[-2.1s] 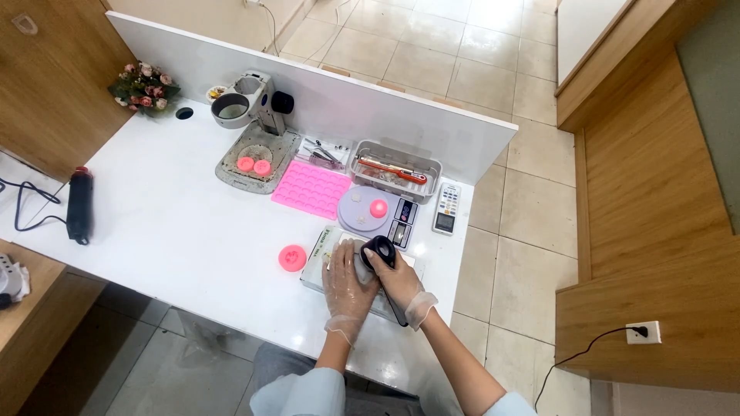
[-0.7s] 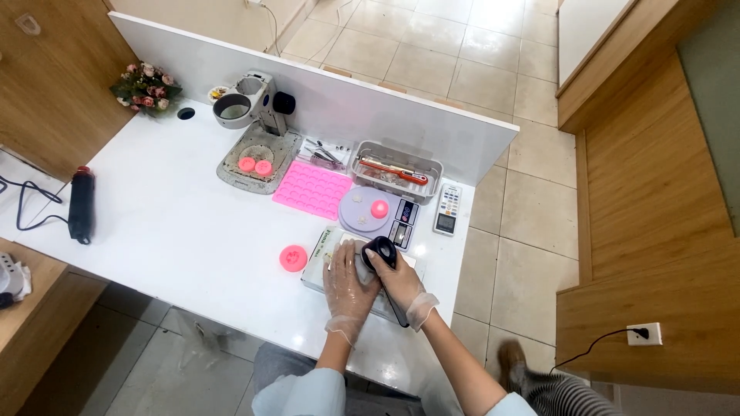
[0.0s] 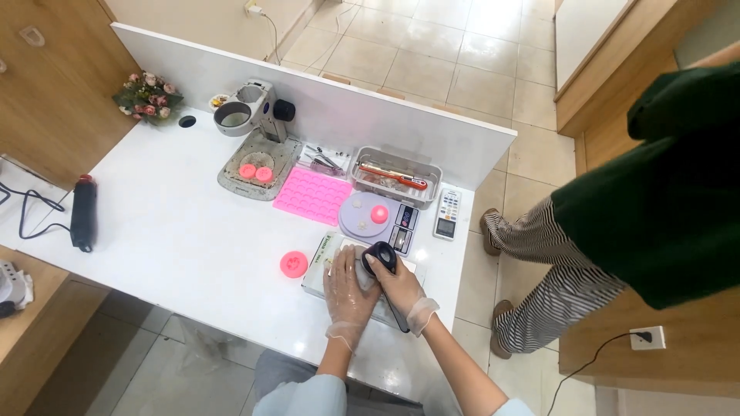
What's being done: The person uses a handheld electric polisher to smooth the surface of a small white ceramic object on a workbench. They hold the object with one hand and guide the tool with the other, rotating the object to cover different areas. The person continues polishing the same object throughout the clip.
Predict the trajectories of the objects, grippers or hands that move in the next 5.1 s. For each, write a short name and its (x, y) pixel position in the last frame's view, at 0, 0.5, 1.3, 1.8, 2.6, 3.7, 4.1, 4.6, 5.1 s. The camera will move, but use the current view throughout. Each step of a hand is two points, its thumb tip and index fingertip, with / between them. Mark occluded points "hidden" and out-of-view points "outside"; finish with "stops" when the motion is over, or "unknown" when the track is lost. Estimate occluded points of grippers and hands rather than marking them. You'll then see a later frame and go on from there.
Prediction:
right hand: (371, 258)/(375, 256) (371, 258)/(375, 256) (369, 258)/(373, 256) (367, 255)/(371, 254) (365, 256)/(368, 253) (369, 254)/(373, 252) (371, 253)/(376, 253) (374, 254)/(377, 253) (387, 240)/(386, 271)

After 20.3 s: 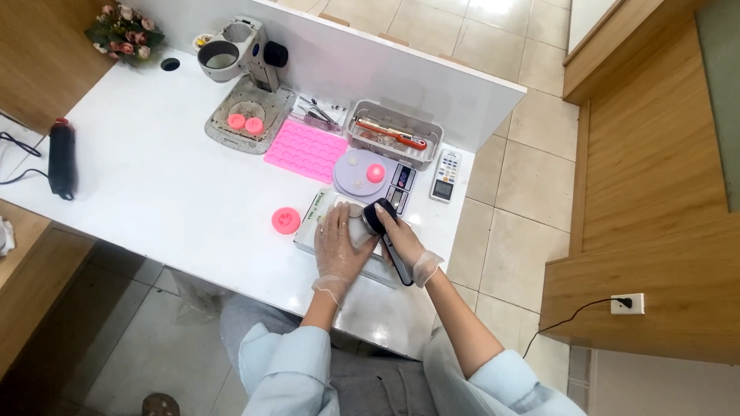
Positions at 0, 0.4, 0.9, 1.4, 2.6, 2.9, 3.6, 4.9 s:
left hand: (376, 240)/(346, 204) (368, 242)/(346, 201) (374, 249)/(325, 203) (375, 250)/(336, 202) (379, 244)/(343, 199) stops
right hand: (380, 207)/(375, 231) (393, 199)/(383, 233) (391, 198)/(385, 235) (385, 202)/(382, 236) (379, 205)/(375, 227) stops

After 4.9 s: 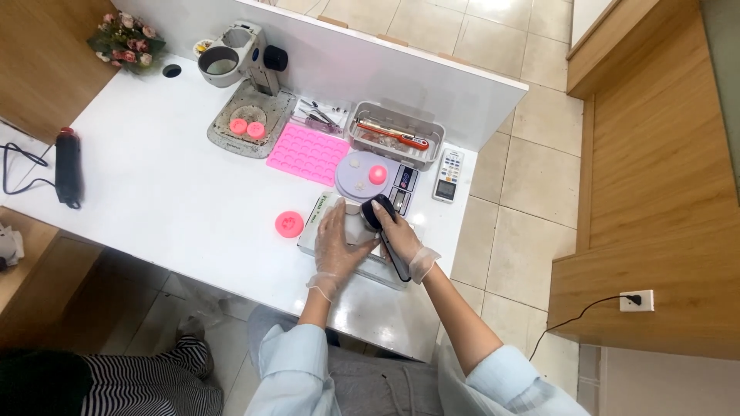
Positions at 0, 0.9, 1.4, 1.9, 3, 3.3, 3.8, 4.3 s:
right hand: (376, 204)/(372, 227) (375, 204)/(372, 228) (370, 208)/(366, 214) (373, 215)/(374, 215) (383, 205)/(377, 232) (388, 201)/(383, 233) (390, 197)/(385, 230) (388, 198)/(394, 241)

